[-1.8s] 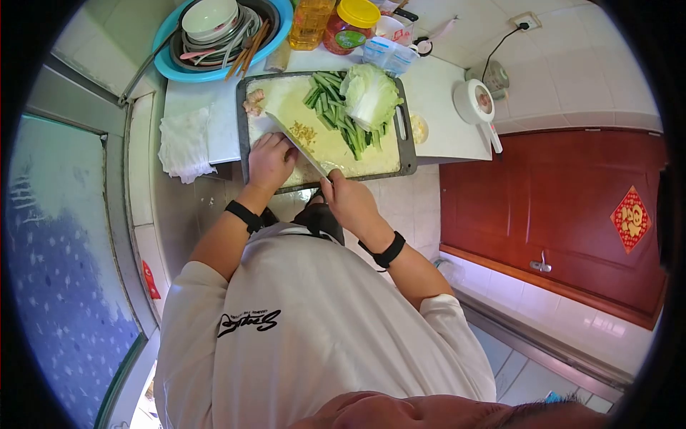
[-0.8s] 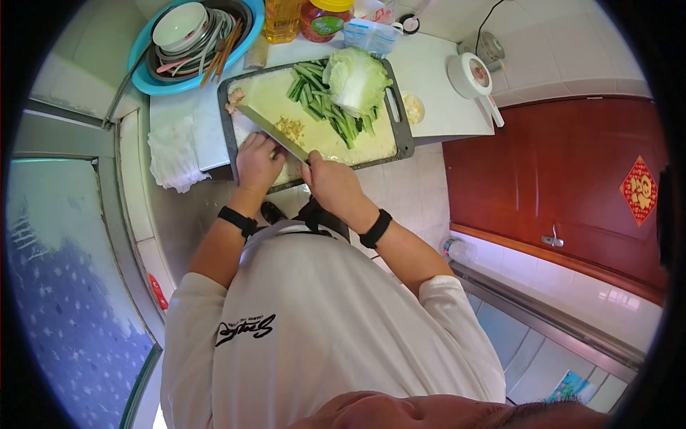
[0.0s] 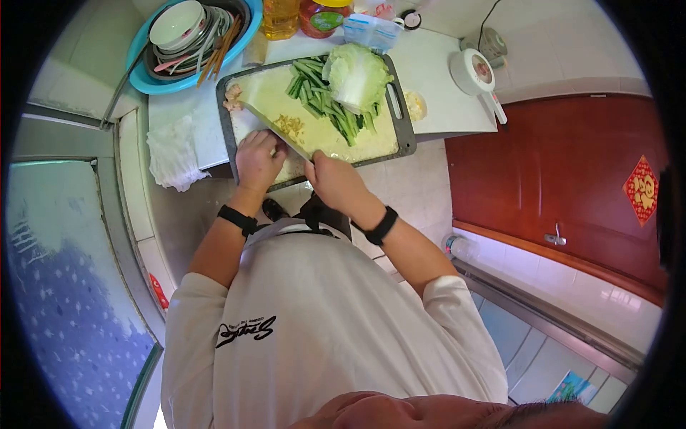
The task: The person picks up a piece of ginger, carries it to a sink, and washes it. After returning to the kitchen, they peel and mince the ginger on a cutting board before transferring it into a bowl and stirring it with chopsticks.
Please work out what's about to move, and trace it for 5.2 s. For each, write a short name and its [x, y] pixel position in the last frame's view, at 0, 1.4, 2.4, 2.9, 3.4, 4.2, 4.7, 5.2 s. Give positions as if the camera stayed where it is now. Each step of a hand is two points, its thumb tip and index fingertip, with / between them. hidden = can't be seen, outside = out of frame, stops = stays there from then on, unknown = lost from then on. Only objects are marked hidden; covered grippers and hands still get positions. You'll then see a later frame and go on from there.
steel cleaver with black handle: [282, 135] [280, 122] [284, 120] [281, 129] [282, 118] [281, 131] [278, 125] [281, 118]
right hand: [306, 165]/[320, 167] [300, 152]/[311, 156] [306, 152]/[314, 163] [307, 161]/[317, 169] [303, 148]/[311, 156] [304, 157]/[317, 165] [303, 158]/[313, 166] [302, 149]/[313, 158]

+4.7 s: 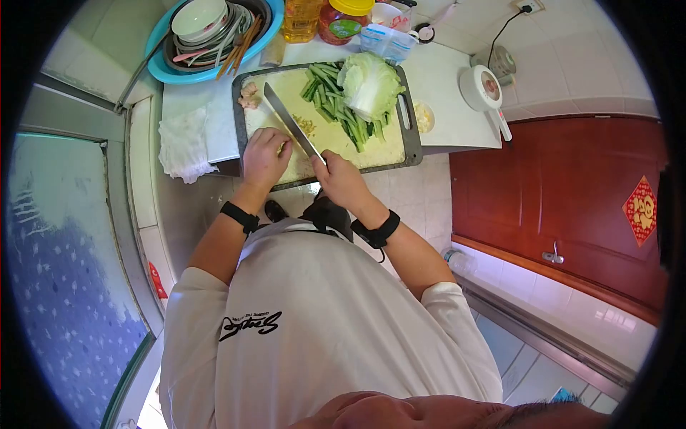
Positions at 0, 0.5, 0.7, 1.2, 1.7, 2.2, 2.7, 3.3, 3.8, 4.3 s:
left hand: [288, 143]/[287, 140] [284, 144]/[282, 138] [272, 152]/[270, 144] [287, 142]/[281, 149] stops

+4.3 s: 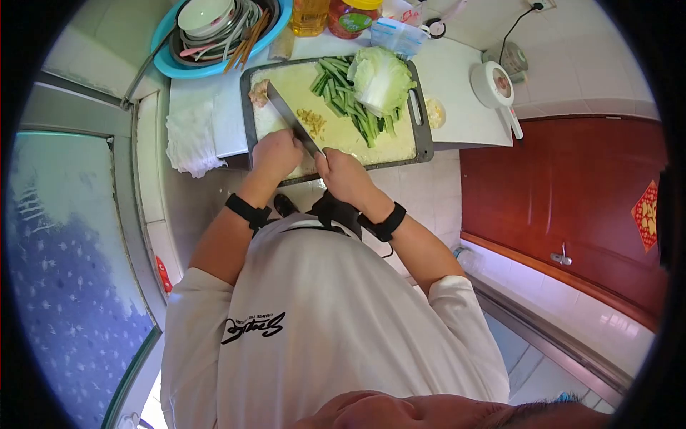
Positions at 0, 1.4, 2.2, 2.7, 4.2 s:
steel cleaver with black handle: [297, 125] [301, 133] [302, 162] [304, 167] hidden
left hand: [296, 141]/[289, 145] [254, 129]/[253, 126] [302, 132]/[302, 128] [290, 126]/[287, 126] [312, 153]/[313, 149]
right hand: [317, 155]/[327, 166] [329, 164]/[340, 167] [340, 182]/[349, 173] [349, 185]/[357, 175] unknown

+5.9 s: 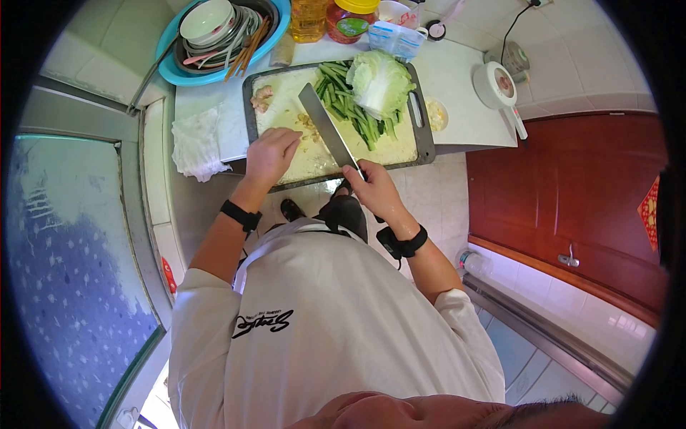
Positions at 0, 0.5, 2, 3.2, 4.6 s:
steel cleaver with black handle: [328, 130] [325, 129] [317, 143] [311, 140] [304, 130]
left hand: [293, 140]/[297, 132] [298, 145]/[302, 137] [300, 146]/[299, 146] stops
right hand: [346, 170]/[353, 182] [343, 170]/[351, 181] [342, 176]/[351, 183] [336, 172]/[347, 179] [325, 163]/[335, 170]

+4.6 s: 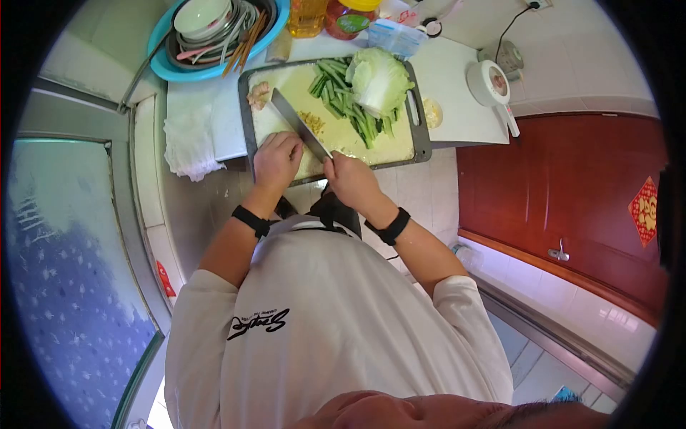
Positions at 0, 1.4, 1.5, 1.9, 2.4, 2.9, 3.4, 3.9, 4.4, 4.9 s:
steel cleaver with black handle: [303, 129] [300, 128] [300, 130] [295, 130] [297, 133] [303, 138] [314, 133] [335, 119] [328, 117] [308, 153]
pile of minced ginger: [313, 122] [313, 122] [313, 122] [313, 122] [313, 122] [313, 122] [313, 122] [309, 132] [316, 146] [310, 128]
left hand: [299, 145]/[299, 144] [290, 147]/[290, 145] [288, 149]/[287, 148] [289, 149]/[288, 146] [286, 146]/[285, 143] [277, 146]/[276, 144] [283, 145]/[282, 142] [305, 160]/[308, 135] [311, 160]/[326, 136] [319, 149]/[311, 96]
right hand: [325, 162]/[334, 169] [323, 159]/[333, 167] [326, 166]/[335, 172] [321, 160]/[331, 168] [324, 163]/[335, 171] [330, 168]/[342, 175] [340, 163]/[351, 171] [350, 150]/[358, 171] [344, 147]/[347, 167] [342, 175]/[352, 167]

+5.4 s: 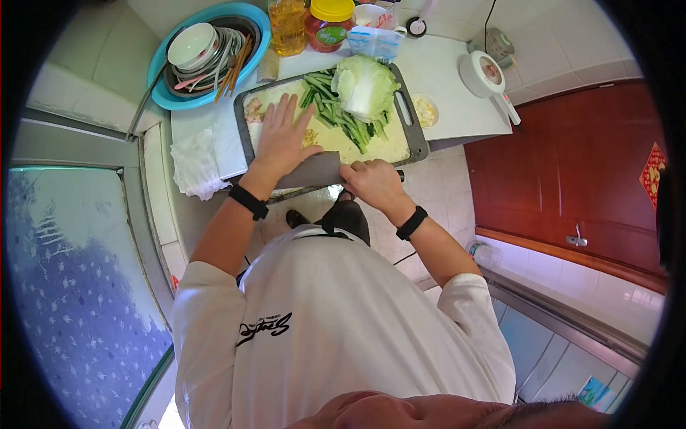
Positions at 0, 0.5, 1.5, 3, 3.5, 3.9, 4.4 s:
steel cleaver with black handle: [305, 171] [316, 173] [303, 135] [299, 136] [441, 109] [454, 110] [449, 106]
left hand: [320, 146]/[313, 103] [304, 142]/[291, 106] [256, 157]/[248, 138] [306, 129]/[294, 111] [447, 112]/[448, 90] [454, 107]/[452, 91] [423, 102]/[419, 88]
right hand: [345, 184]/[353, 175] [359, 189]/[367, 181] [335, 159]/[345, 157] [315, 166]/[322, 178] [442, 149]/[442, 161] [457, 132]/[459, 139] [458, 129]/[460, 136]

